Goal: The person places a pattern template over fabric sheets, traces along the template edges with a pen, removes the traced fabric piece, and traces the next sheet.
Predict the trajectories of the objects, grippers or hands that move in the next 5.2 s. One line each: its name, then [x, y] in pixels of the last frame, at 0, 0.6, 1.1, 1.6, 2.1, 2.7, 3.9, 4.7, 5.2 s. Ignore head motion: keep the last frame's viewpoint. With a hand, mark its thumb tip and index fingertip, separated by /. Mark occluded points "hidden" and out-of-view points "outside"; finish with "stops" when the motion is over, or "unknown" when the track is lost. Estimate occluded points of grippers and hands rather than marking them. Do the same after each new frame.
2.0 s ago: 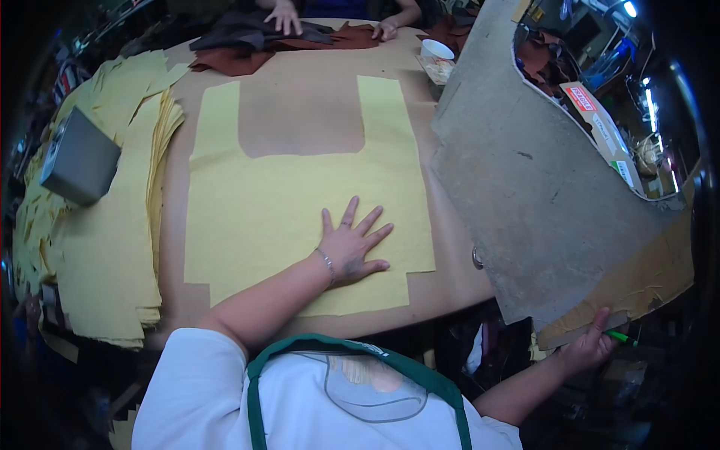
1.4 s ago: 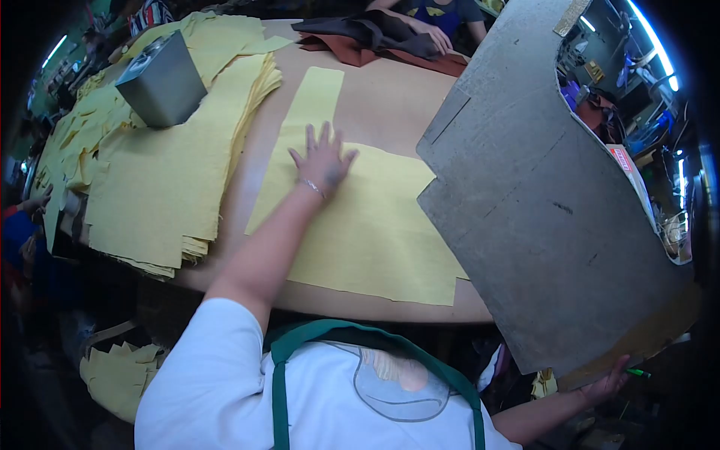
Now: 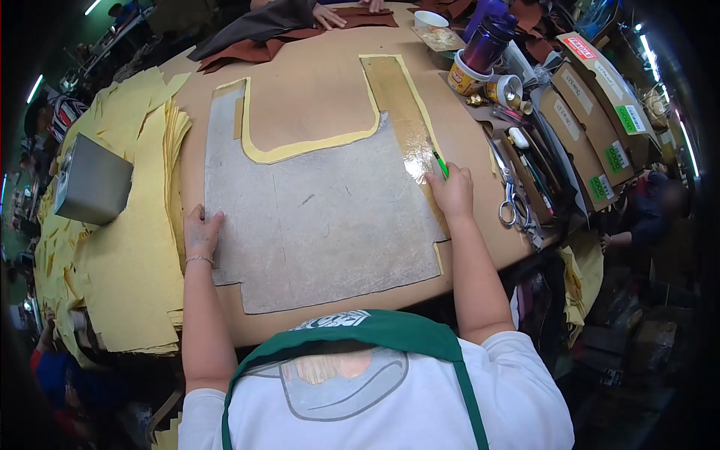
grey U-shaped pattern template: [326, 219] [327, 216] [326, 213] [323, 199] [320, 194] [323, 192] [326, 196] stops
green pen: [442, 165] [448, 154] [448, 162] [447, 154] [448, 156] [452, 155] [444, 159] stops

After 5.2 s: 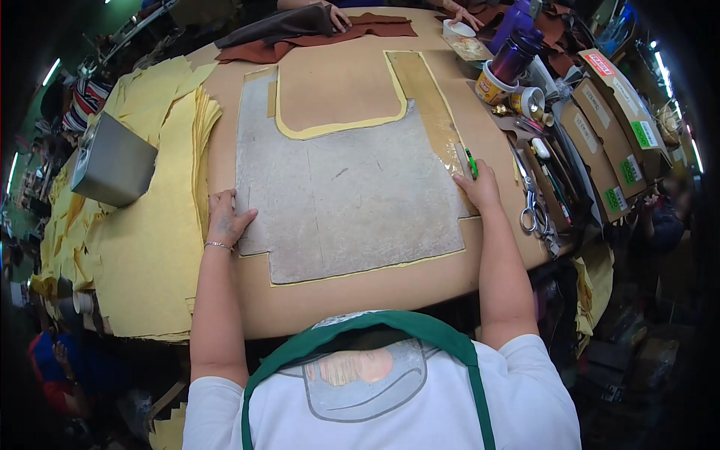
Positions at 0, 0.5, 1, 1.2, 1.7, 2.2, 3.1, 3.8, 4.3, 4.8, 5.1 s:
green pen: [472, 165] [473, 165] [495, 169] [405, 223] [298, 280] [448, 241] [306, 278] [494, 230] [270, 238] stops
left hand: [254, 215]/[233, 193] [254, 214]/[234, 192] [270, 230]/[253, 191] [291, 262]/[285, 210] [289, 273]/[291, 211] [290, 277]/[293, 211] unknown
right hand: [455, 177]/[473, 168] [457, 179]/[471, 167] [477, 172]/[474, 174] [404, 216]/[388, 226] [279, 287]/[286, 282] [427, 249]/[433, 244] [284, 284]/[292, 280] [479, 226]/[486, 225] [251, 249]/[260, 247] [257, 246]/[266, 248] [252, 249]/[262, 250]

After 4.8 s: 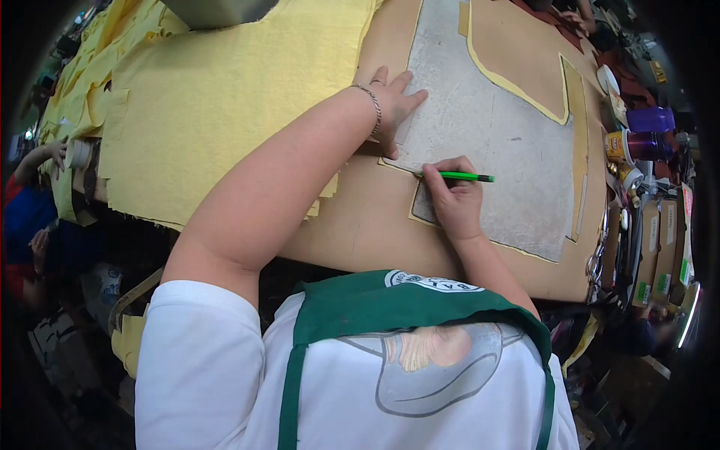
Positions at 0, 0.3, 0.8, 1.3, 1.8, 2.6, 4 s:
green pen: [456, 175] [451, 172] [464, 173] [451, 164] [455, 158] [562, 199] [421, 18]
right hand: [425, 166]/[434, 173] [419, 166]/[428, 173] [432, 166]/[441, 176] [420, 175]/[431, 174] [424, 175]/[432, 173] [550, 196]/[551, 194] [409, 33]/[412, 30]

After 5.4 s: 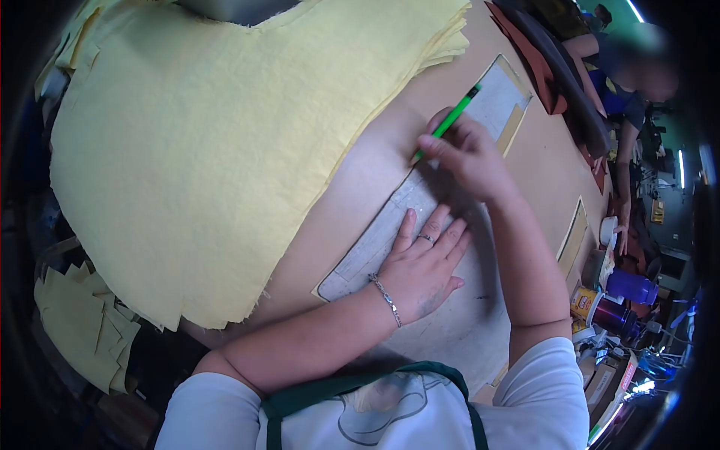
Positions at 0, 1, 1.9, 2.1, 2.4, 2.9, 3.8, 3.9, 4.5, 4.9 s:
green pen: [449, 120] [543, 66] [554, 83] [536, 65] [563, 112] [519, 163] [545, 121] [536, 137] [536, 259] [531, 241]
right hand: [423, 139]/[426, 137] [529, 51]/[529, 53] [534, 72]/[536, 73] [522, 59]/[524, 61] [548, 100]/[548, 102] [516, 159]/[521, 153] [534, 119]/[540, 118] [526, 140]/[533, 135] [525, 252]/[525, 251] [523, 249]/[523, 248]

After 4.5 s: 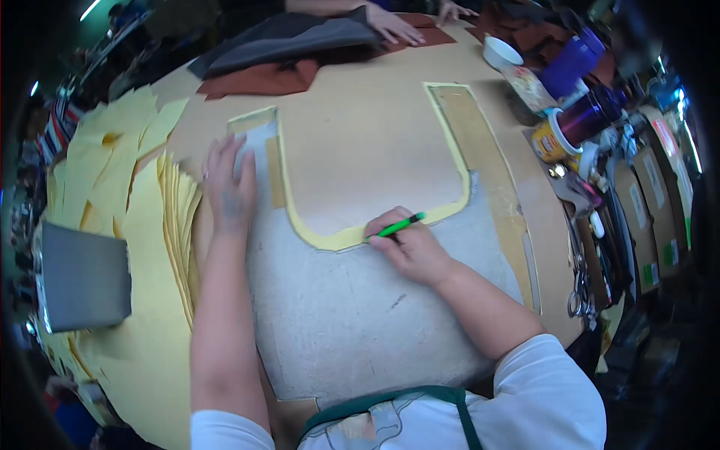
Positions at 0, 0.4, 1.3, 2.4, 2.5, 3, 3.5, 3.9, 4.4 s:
green pen: [397, 227] [376, 220] [444, 68] [488, 172] [482, 149] [465, 68] [450, 66] [438, 68] [489, 83]
left hand: [249, 156]/[242, 138] [443, 330]/[429, 283] [448, 331]/[432, 283] [441, 333]/[430, 285] [443, 332]/[431, 284] [440, 321]/[430, 282] [467, 128]/[457, 107] [470, 134]/[458, 107] [478, 157]/[463, 113]
right hand: [374, 242]/[376, 238] [375, 238]/[378, 232] [432, 79]/[432, 80] [473, 189]/[473, 183] [472, 167]/[472, 159] [449, 67]/[449, 69] [434, 73]/[439, 72] [436, 75]/[437, 69] [474, 86]/[478, 86]

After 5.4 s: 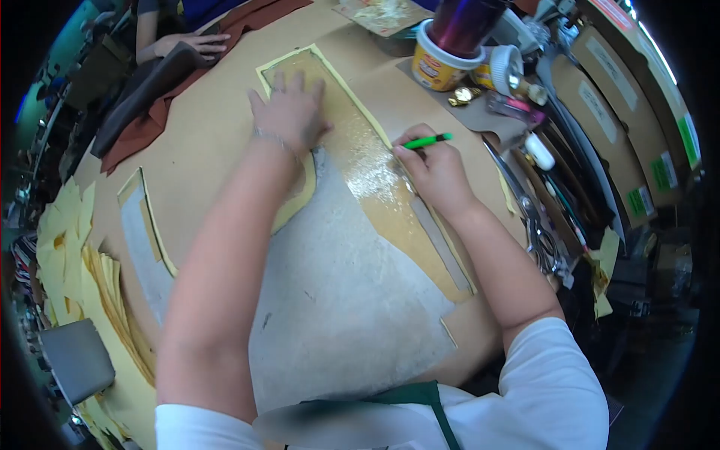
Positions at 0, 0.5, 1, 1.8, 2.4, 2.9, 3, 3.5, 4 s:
grey U-shaped pattern template: [304, 287] [304, 287] [304, 287] [304, 287] [290, 304] [335, 301] [334, 309] [353, 281] [335, 222]
green pen: [424, 142] [468, 223] [405, 127] [540, 328] [457, 243] [506, 282] [502, 289] [514, 266] hidden
yellow U-shaped fabric sheet: [290, 209] [290, 209] [290, 209] [290, 209] [290, 209] [276, 237] [275, 235] outside outside
left hand: [329, 125]/[313, 79] [423, 291]/[408, 211] [421, 286]/[407, 212] [423, 288]/[405, 224] [203, 380]/[190, 373] [207, 387]/[197, 383] [215, 386]/[207, 384] unknown
right hand: [399, 148]/[405, 146] [450, 229]/[455, 224] [395, 147]/[402, 127] [514, 337]/[518, 331] [443, 260]/[456, 252] [489, 298]/[500, 281] [484, 305]/[500, 286] [491, 280]/[511, 254] [452, 271]/[462, 246]

